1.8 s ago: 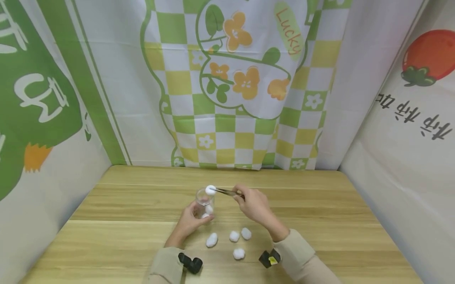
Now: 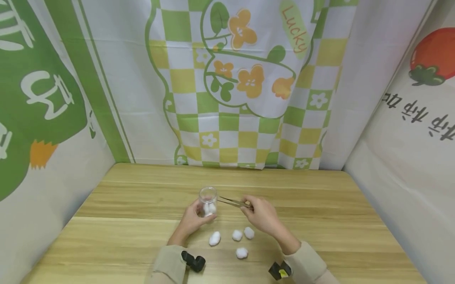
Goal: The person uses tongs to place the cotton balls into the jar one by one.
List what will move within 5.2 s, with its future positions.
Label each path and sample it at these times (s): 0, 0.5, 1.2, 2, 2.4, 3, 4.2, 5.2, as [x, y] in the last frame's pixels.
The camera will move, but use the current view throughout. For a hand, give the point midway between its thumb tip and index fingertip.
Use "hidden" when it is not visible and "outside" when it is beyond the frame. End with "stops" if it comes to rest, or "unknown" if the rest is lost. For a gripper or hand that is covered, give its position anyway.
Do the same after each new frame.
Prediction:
metal tongs: [234, 203] [235, 208] [232, 224] [232, 231] [231, 234] [231, 236] [232, 233] [235, 219]
oblong white cotton ball: [215, 238] [215, 238] [215, 238] [215, 238] [215, 238] [214, 239] [216, 236] [218, 219]
right hand: [234, 205] [235, 210] [232, 224] [232, 232] [231, 234] [229, 236] [231, 234] [236, 220]

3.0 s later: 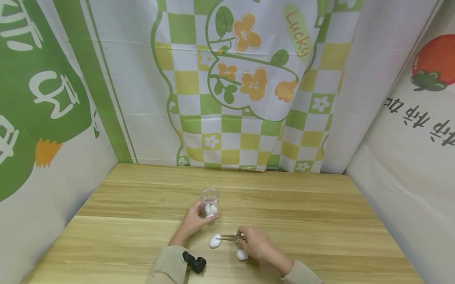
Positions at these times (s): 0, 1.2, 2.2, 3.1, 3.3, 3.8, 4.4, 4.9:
metal tongs: [232, 237] [233, 235] [237, 221] [239, 205] [239, 202] stops
oblong white cotton ball: [215, 241] [217, 237] [220, 221] [222, 204] [221, 200] [220, 199] [219, 198] [218, 214]
left hand: [209, 205] [209, 205] [210, 208] [217, 213] stops
right hand: [230, 238] [232, 235] [237, 221] [240, 207] [239, 204] unknown

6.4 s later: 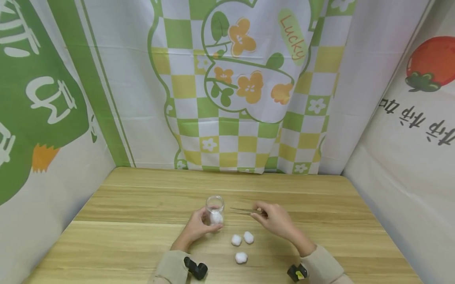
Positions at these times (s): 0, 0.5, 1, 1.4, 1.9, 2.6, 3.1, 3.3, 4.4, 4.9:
metal tongs: [247, 212] [250, 219] [252, 229] [253, 234] [254, 239] [254, 248] [255, 253] [255, 252] [254, 243] [254, 237]
white cotton ball: [241, 258] [241, 258] [241, 258] [241, 258] [241, 258] [241, 258] [241, 260] [241, 260] [240, 248] [239, 241]
right hand: [245, 212] [248, 220] [250, 228] [250, 232] [252, 239] [252, 246] [252, 251] [252, 250] [252, 242] [252, 236]

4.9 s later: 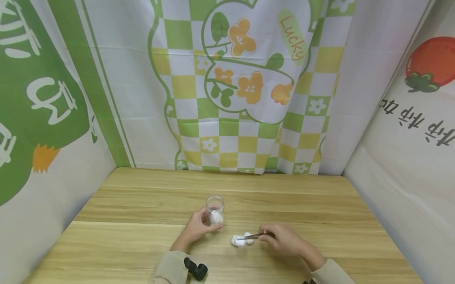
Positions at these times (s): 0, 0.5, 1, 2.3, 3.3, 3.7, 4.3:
metal tongs: [254, 237] [253, 230] [251, 223] [240, 204] [233, 201] [230, 203] [235, 203]
white cotton ball: [240, 241] [239, 232] [237, 226] [225, 204] [218, 200] [215, 216] hidden
right hand: [252, 236] [251, 230] [250, 224] [240, 207] [230, 202] [226, 202] [231, 203]

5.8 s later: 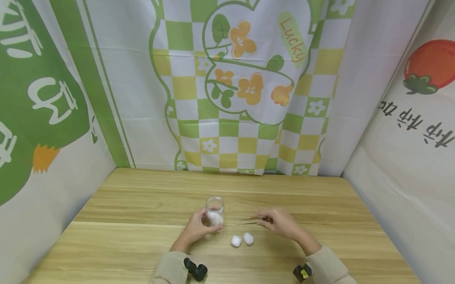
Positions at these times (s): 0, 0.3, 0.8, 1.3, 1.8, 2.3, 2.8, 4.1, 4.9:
metal tongs: [255, 221] [256, 222] [259, 226] [260, 229] [261, 232] [261, 233] [260, 230] [257, 217] [254, 209]
white cotton ball: [248, 238] [248, 238] [248, 238] [248, 238] [248, 238] [249, 238] [249, 234] [245, 221] [241, 211]
right hand: [248, 218] [251, 219] [253, 223] [254, 226] [256, 229] [256, 230] [257, 227] [254, 216] [251, 208]

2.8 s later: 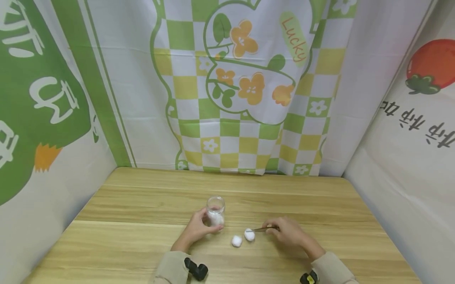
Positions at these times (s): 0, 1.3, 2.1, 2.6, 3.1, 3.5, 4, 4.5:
metal tongs: [261, 230] [258, 217] [255, 208] [251, 206] [246, 203] [242, 202] [237, 201] [233, 200]
white cotton ball: [250, 234] [245, 221] [241, 211] [238, 209] [234, 204] [229, 203] [223, 202] [219, 201]
right hand: [257, 227] [255, 216] [251, 208] [249, 206] [245, 202] [241, 201] [235, 199] [231, 199]

